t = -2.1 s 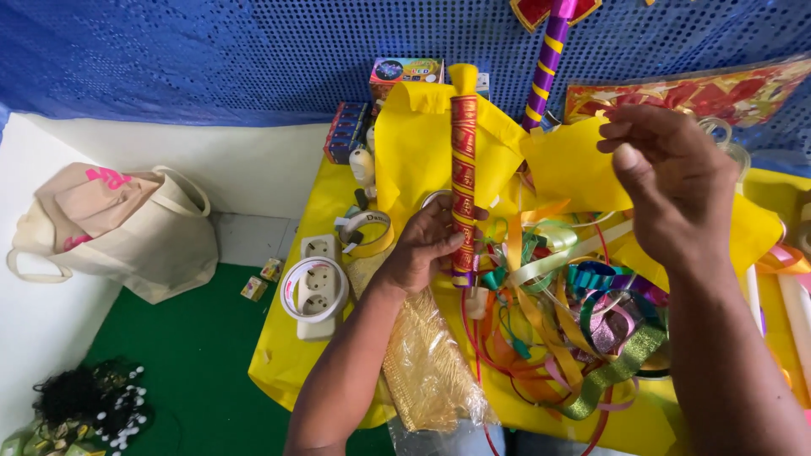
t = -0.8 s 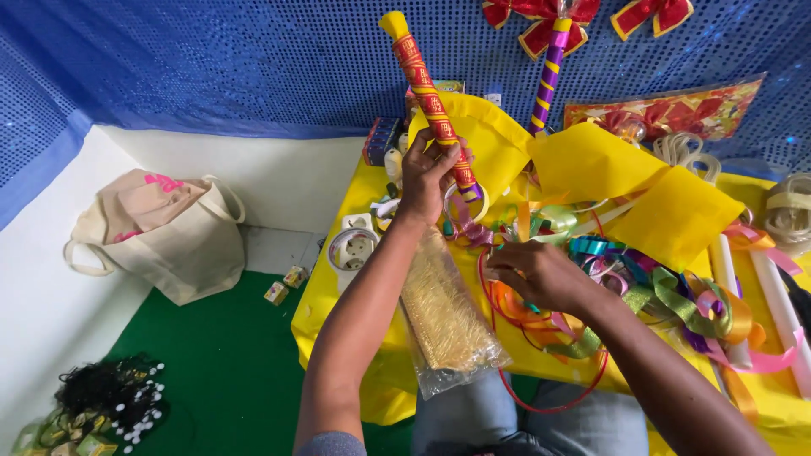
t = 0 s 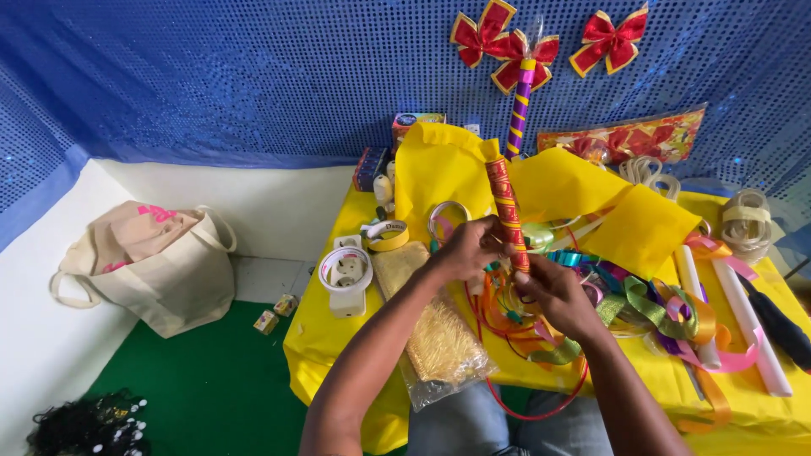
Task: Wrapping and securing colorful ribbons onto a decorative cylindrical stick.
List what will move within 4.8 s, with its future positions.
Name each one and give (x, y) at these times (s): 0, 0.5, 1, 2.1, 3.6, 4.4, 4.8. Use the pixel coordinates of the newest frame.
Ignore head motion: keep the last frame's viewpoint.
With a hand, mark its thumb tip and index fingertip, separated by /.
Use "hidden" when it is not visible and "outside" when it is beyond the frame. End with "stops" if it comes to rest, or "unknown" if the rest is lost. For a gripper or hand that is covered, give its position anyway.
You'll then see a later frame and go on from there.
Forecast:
red patterned stick with yellow spiral: (507, 213) (480, 247) (480, 250) (481, 251) (533, 219) stops
wide pink glitter ribbon: (441, 231) (441, 231) (441, 231) (441, 231) (459, 255) (437, 240) (453, 253)
left hand: (520, 251)/(514, 235) (442, 220)/(440, 215) (426, 218)/(424, 214) (426, 220)/(427, 223) (457, 250)/(451, 241) (417, 215)/(411, 209) (450, 230)/(446, 221)
right hand: (520, 281)/(515, 263) (515, 287)/(508, 273) (515, 292)/(520, 274) (528, 276)/(524, 275) (575, 260)/(564, 256) stops

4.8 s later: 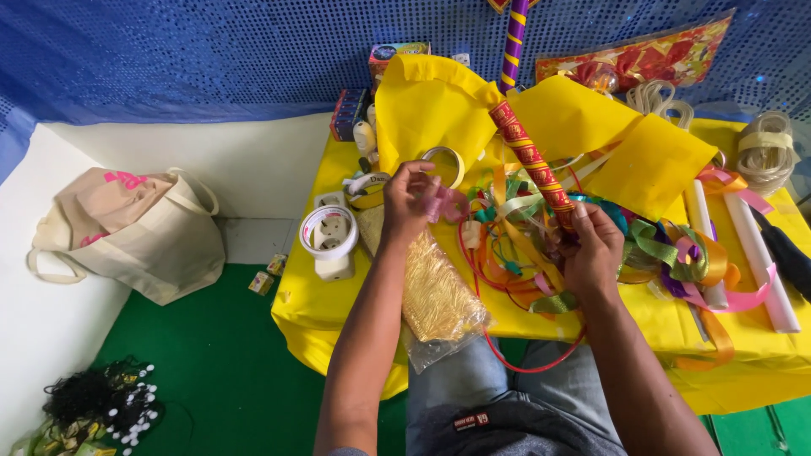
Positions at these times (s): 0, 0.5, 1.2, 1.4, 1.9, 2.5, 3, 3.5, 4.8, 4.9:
red patterned stick with yellow spiral: (535, 166) (458, 186) (426, 192) (425, 192) (425, 191) (428, 193) (425, 189) (431, 195) (415, 204) (416, 203)
thin pink satin ribbon: hidden hidden (586, 198) (586, 198) (586, 198) (592, 167) (594, 106) (556, 116) (489, 229) (489, 229)
left hand: (441, 179)/(436, 168) (448, 173)/(449, 165) (407, 165)/(421, 158) (407, 164)/(421, 160) (409, 167)/(422, 160) (412, 170)/(422, 161) (404, 164)/(418, 163) (408, 171)/(426, 168) (399, 169)/(425, 172) (402, 169)/(427, 171)
right hand: (580, 208)/(568, 203) (508, 238)/(499, 221) (612, 235)/(606, 226) (594, 226)/(603, 225) (590, 233)/(595, 230) (614, 157)/(613, 154) (634, 69)/(639, 72) (620, 61)/(637, 60) (548, 244)/(543, 229) (546, 238)/(541, 229)

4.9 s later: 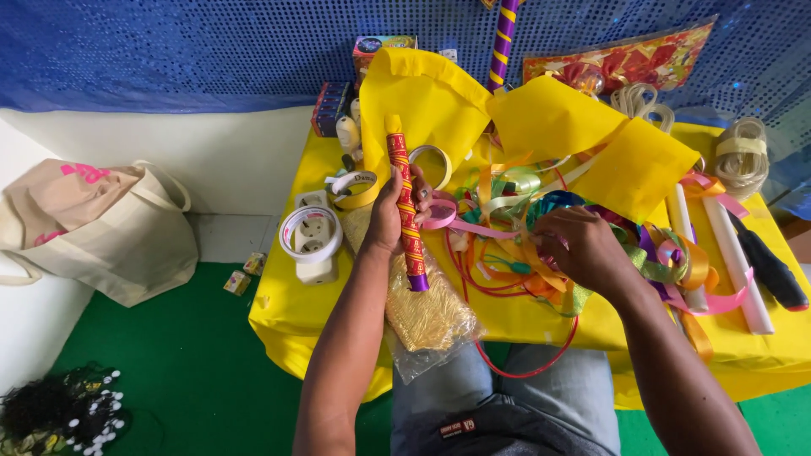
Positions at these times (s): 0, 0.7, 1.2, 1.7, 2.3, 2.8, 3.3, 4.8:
red patterned stick with yellow spiral: (405, 204) (433, 222) (426, 218) (426, 218) (424, 221) (418, 218) (403, 208) (444, 132)
thin pink satin ribbon: (482, 231) (465, 208) (463, 209) (451, 216) (500, 176) (545, 171) (482, 193) (493, 157)
left hand: (392, 169)/(417, 171) (459, 219)/(462, 199) (452, 204)/(451, 195) (452, 209)/(451, 196) (446, 217)/(450, 200) (438, 215)/(444, 194) (417, 191)/(414, 178) (467, 111)/(465, 106)
right hand: (537, 239)/(531, 231) (494, 216)/(486, 211) (505, 204)/(503, 199) (460, 225)/(458, 202) (572, 140)/(574, 141) (686, 119)/(682, 125) (545, 179)/(544, 167) (510, 146)/(504, 147)

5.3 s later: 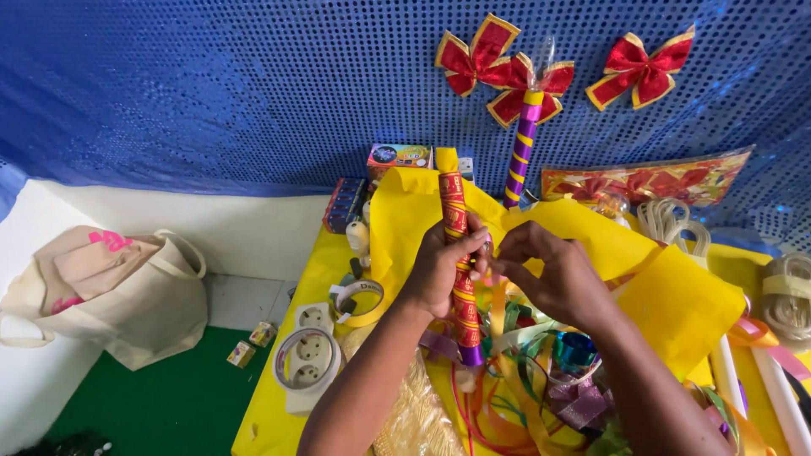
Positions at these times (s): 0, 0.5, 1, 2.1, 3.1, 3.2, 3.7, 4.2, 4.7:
red patterned stick with yellow spiral: (459, 257) (459, 259) (477, 277) (497, 294) (483, 255) (484, 255) (528, 242) (525, 252) (522, 258)
thin pink satin ribbon: (492, 269) (490, 278) (507, 265) (520, 272) hidden hidden (476, 285) stops
left hand: (484, 232)/(479, 229) (458, 214)/(480, 229) (499, 251)/(493, 245) (513, 271)/(521, 261) (488, 242)/(488, 224) (491, 240)/(491, 222) (456, 230)/(462, 220) (473, 235)/(474, 232) (471, 231)/(468, 228)
right hand: (503, 271)/(501, 252) (536, 258)/(510, 255) (537, 255)/(523, 248) (529, 250)/(530, 227) (480, 290)/(489, 232) (487, 285)/(487, 232) (521, 262)/(526, 221) (511, 258)/(509, 226) (504, 264)/(502, 232)

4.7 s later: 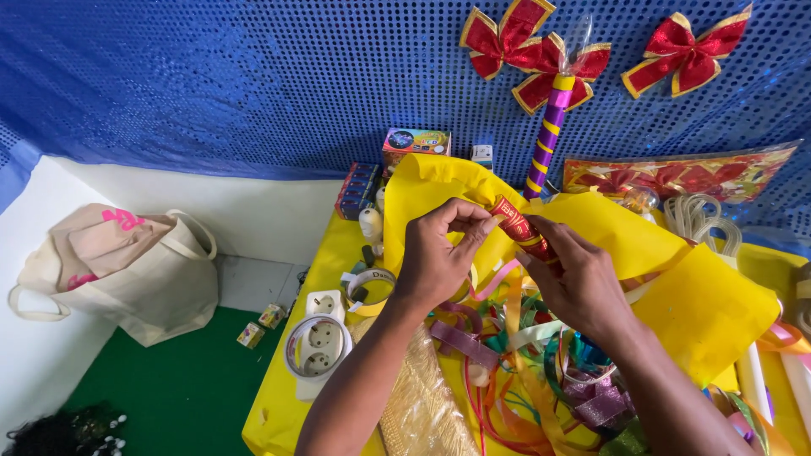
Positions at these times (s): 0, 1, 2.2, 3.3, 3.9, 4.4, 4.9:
red patterned stick with yellow spiral: (547, 253) (545, 260) (546, 272) (539, 286) (536, 284) (530, 273) (534, 278)
thin pink satin ribbon: (492, 280) (489, 283) (493, 278) (496, 268) (490, 268) (494, 261) (498, 256)
right hand: (528, 259)/(527, 225) (522, 262)/(525, 227) (526, 259)/(515, 209) (542, 270)/(524, 216) (536, 270)/(523, 215) (517, 275)/(514, 218) (510, 268)/(502, 223)

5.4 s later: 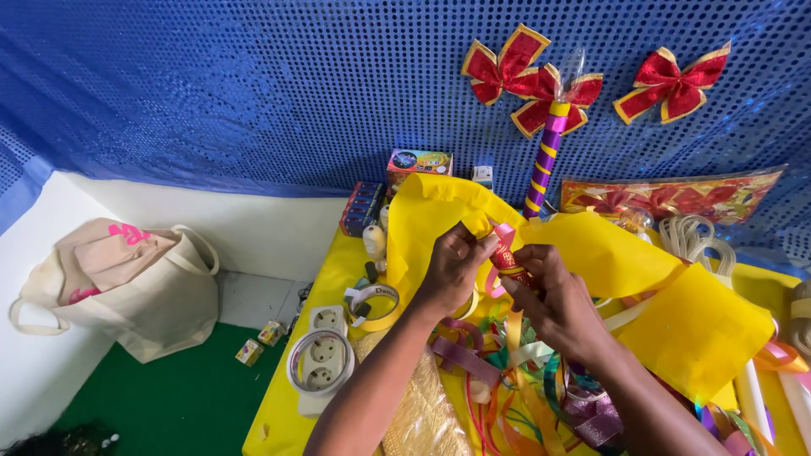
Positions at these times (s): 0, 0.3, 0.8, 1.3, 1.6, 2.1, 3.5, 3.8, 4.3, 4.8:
red patterned stick with yellow spiral: (530, 299) (531, 302) (527, 305) (525, 284) (522, 286) (515, 274) (515, 269) (513, 271) (514, 276) (523, 259)
thin pink satin ribbon: (498, 260) (502, 241) (497, 243) (486, 262) (486, 264) (485, 258) (467, 252) (461, 251) (453, 256) (451, 255)
left hand: (493, 243)/(496, 231) (489, 242)/(496, 230) (471, 250)/(490, 231) (471, 225)/(470, 212) (468, 225)/(465, 210) (461, 217)/(454, 209) (454, 216)/(443, 202) (454, 216)/(448, 198) (455, 222)/(448, 207) (457, 218)/(454, 221)
right hand: (514, 284)/(521, 254) (513, 284)/(511, 261) (516, 286)/(506, 267) (508, 280)/(516, 258) (514, 271)/(506, 257) (509, 281)/(506, 257) (510, 282)/(512, 253) (515, 279)/(505, 267) (508, 281)/(501, 282) (519, 273)/(519, 252)

